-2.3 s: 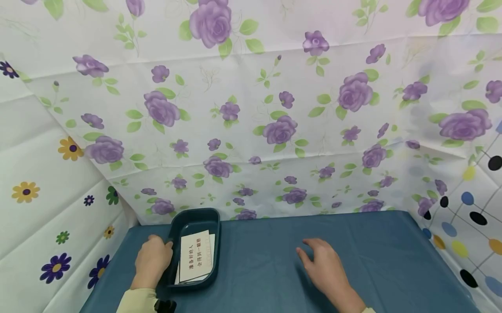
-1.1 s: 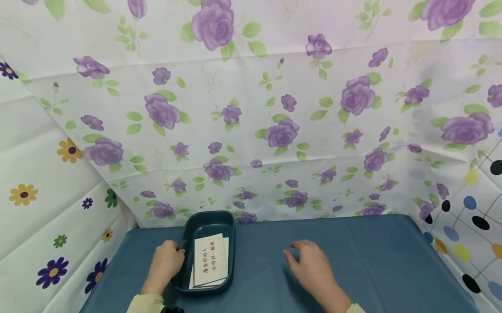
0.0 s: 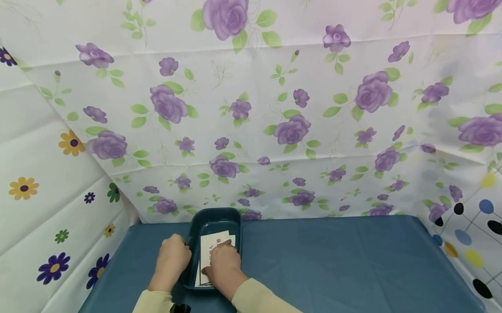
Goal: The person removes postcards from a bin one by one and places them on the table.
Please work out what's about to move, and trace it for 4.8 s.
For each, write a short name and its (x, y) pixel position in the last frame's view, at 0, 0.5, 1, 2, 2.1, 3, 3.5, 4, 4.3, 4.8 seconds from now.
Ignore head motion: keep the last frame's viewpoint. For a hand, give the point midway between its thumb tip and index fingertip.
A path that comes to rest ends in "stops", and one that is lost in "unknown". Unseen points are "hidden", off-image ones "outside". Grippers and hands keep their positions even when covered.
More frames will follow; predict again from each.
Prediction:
cream postcard with red writing: (214, 256) (217, 256) (214, 255) (231, 229) (238, 226) (263, 238) (262, 242) stops
right hand: (213, 253) (215, 253) (219, 249) (238, 226) (245, 223) (270, 235) (269, 240) stops

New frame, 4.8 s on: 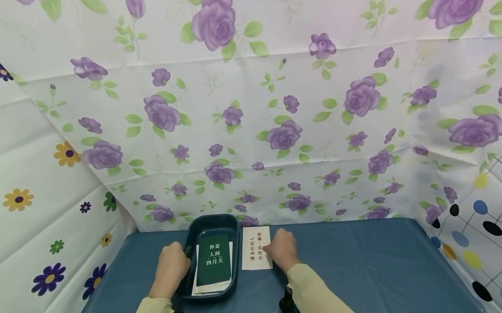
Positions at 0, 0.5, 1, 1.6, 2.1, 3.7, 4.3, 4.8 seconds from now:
right hand: (264, 244) (265, 246) (263, 239) (218, 244) (209, 265) (219, 253) (217, 255) (222, 248)

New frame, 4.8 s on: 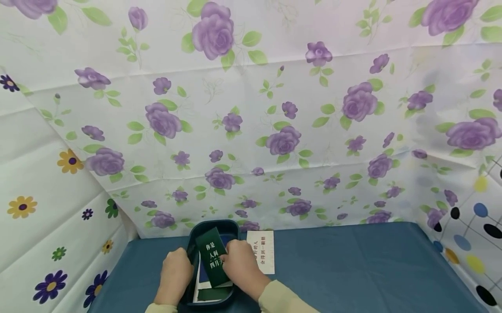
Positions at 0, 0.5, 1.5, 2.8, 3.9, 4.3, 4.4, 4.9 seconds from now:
green postcard with white writing: (214, 257) (226, 245) (272, 241) (272, 251) stops
right hand: (223, 253) (239, 241) (280, 241) (280, 249) (280, 251) (280, 251) (280, 251) (274, 245)

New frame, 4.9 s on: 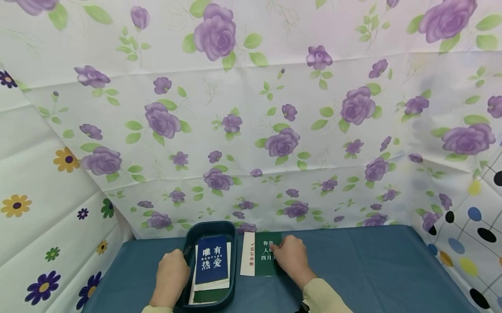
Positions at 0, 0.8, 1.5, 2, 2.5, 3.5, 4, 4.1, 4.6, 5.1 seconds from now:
right hand: (271, 247) (216, 241) (209, 265) (207, 269) (207, 267) (210, 269) (213, 264) stops

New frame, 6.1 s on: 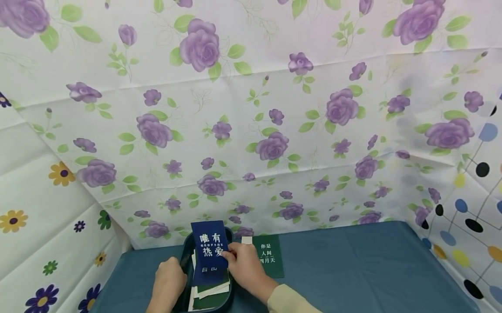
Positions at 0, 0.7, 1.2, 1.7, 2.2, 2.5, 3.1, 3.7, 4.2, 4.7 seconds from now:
blue postcard reading 唯有热爱: (211, 246) (238, 234) (258, 231) (273, 234) (282, 244) (282, 249) (280, 252) stops
right hand: (223, 254) (248, 244) (265, 239) (280, 242) (290, 250) (291, 254) stops

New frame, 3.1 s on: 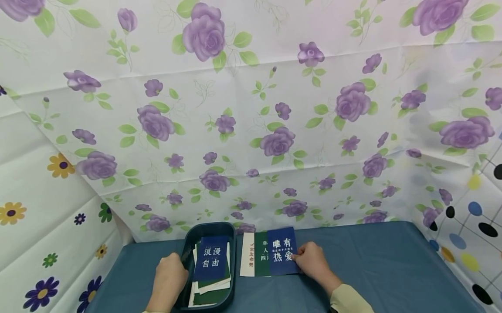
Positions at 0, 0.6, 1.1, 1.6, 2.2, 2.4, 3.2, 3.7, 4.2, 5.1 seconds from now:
right hand: (293, 255) (291, 254) (292, 254) (291, 255) (290, 256) (290, 256) (290, 256) (290, 254) (278, 245) (219, 246)

